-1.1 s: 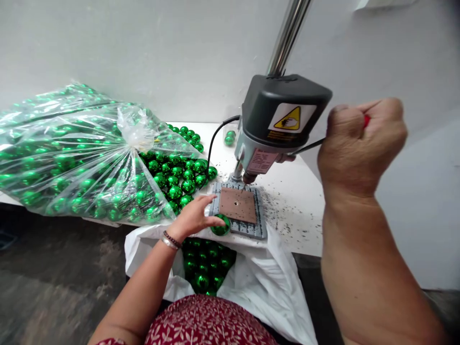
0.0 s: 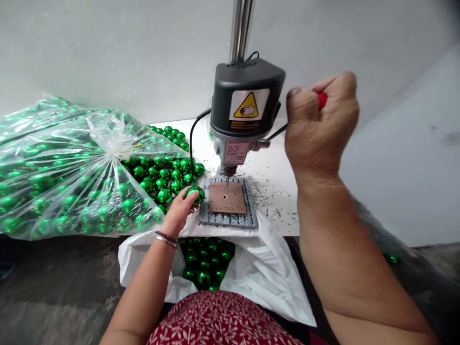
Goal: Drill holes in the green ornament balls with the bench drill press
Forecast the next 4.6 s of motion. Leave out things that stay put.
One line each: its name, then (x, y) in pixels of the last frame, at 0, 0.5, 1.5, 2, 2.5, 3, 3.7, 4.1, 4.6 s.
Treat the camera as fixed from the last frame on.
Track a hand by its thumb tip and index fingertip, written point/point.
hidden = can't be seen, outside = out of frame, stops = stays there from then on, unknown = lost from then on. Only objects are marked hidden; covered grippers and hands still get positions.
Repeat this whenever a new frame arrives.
drill press lever with red knob: (321, 100) (320, 99) (308, 76) (319, 95) (313, 150) (307, 160) (304, 168) (319, 96) (319, 97)
shiny green ornament ball: (195, 196) (218, 192) (224, 193) (226, 193) (226, 193) (227, 194) (227, 194) (217, 221) hidden
left hand: (198, 191)/(196, 188) (226, 197)/(220, 185) (229, 199)/(225, 184) (232, 200)/(228, 183) (233, 200)/(228, 183) (232, 201)/(228, 185) (232, 201)/(227, 184) (215, 211)/(213, 195) (180, 192)/(176, 182)
right hand: (301, 82)/(305, 102) (296, 87)/(313, 102) (289, 68)/(305, 83) (297, 86)/(312, 97) (292, 137)/(295, 143) (290, 148)/(291, 155) (286, 154)/(288, 160) (292, 89)/(300, 100) (296, 89)/(300, 100)

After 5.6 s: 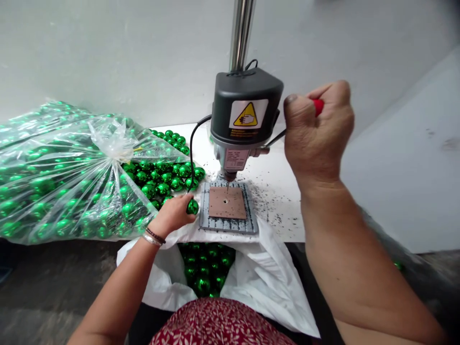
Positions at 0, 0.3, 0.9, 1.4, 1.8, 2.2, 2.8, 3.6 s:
drill press lever with red knob: (317, 106) (318, 106) (317, 104) (318, 105) (318, 133) (310, 163) (297, 188) (296, 98)
shiny green ornament ball: (191, 206) (208, 194) (219, 195) (230, 197) (227, 197) (227, 197) (227, 188) (227, 188)
left hand: (191, 215)/(194, 201) (213, 197)/(205, 187) (223, 202)/(215, 187) (231, 205)/(228, 187) (233, 205)/(229, 188) (233, 206)/(229, 190) (210, 206)/(217, 205) (178, 237)/(181, 230)
right hand: (292, 95)/(301, 108) (290, 94)/(304, 106) (290, 92)/(312, 106) (291, 95)/(312, 108) (299, 119)/(304, 131) (293, 150)/(295, 156) (279, 177)/(284, 180) (294, 79)/(278, 97)

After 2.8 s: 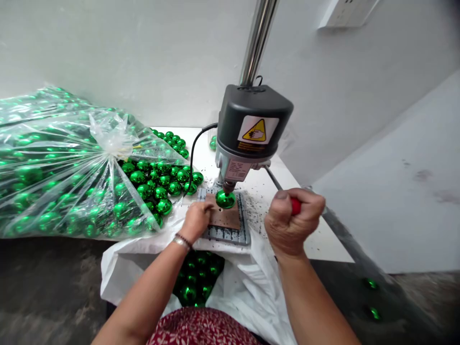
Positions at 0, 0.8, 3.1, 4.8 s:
drill press lever with red knob: (295, 206) (303, 122) stops
shiny green ornament ball: hidden hidden (174, 247) (179, 262)
left hand: (205, 213)/(211, 212) (169, 242)/(172, 235) (169, 247)/(174, 239) (174, 264)/(176, 256)
right hand: (278, 194)/(283, 197) (301, 102)/(282, 116) (240, 200)/(243, 190) (236, 202)/(233, 196)

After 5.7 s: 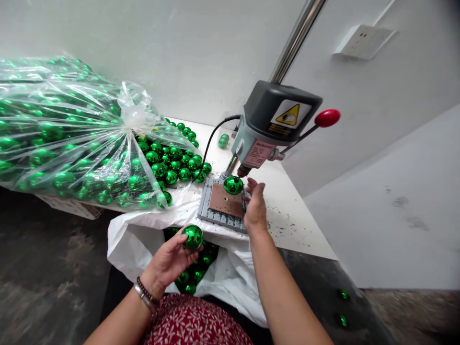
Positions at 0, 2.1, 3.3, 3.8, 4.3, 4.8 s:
shiny green ornament ball: (192, 238) (194, 241) (208, 195) (212, 192) (224, 197) (221, 197)
left hand: (190, 237)/(190, 232) (192, 239)/(193, 232) (210, 189)/(207, 181) (211, 179)/(212, 183) (230, 198)/(234, 179) (226, 198)/(227, 179)

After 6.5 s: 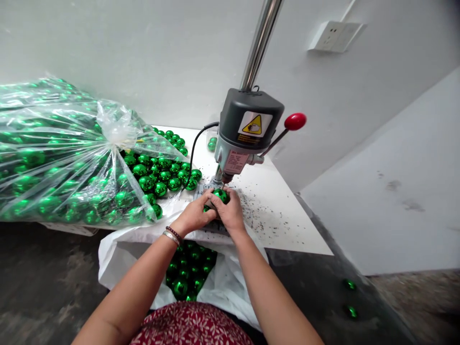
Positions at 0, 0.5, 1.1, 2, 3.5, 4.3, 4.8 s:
shiny green ornament ball: (220, 197) (219, 198) (221, 195) (220, 198) (229, 223) (228, 230) (214, 235)
shiny green ornament ball: (208, 209) (208, 208) (210, 209) (208, 208) (205, 234) (193, 210) (197, 213)
left hand: (213, 213)/(216, 192) (214, 212)/(216, 190) (214, 213)/(219, 187) (214, 211)/(215, 190) (215, 235)/(224, 211) (186, 193)/(194, 199) (193, 201)/(195, 204)
right hand: (210, 195)/(220, 189) (211, 194)/(215, 188) (216, 197)/(214, 188) (210, 201)/(216, 195) (221, 233)/(227, 213) (239, 220)/(222, 226) (222, 224)/(211, 241)

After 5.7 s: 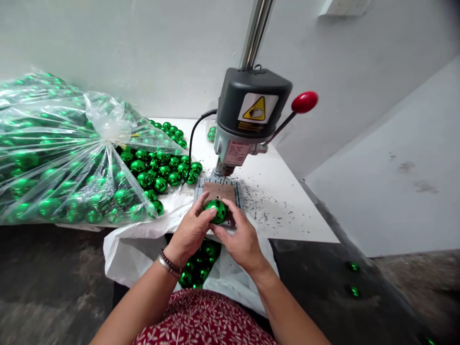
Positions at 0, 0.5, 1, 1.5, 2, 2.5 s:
shiny green ornament ball: (216, 212) (223, 204) (214, 189) (214, 184) (218, 186) (218, 191)
left hand: (215, 207)/(213, 193) (229, 211)/(222, 193) (220, 187)/(215, 185) (220, 183)/(215, 184) (223, 187)/(218, 186) (224, 198)/(220, 187)
right hand: (211, 222)/(221, 199) (220, 213)/(229, 197) (241, 210)/(237, 208) (221, 189)/(217, 179) (224, 191)/(218, 180) (228, 195)/(223, 187)

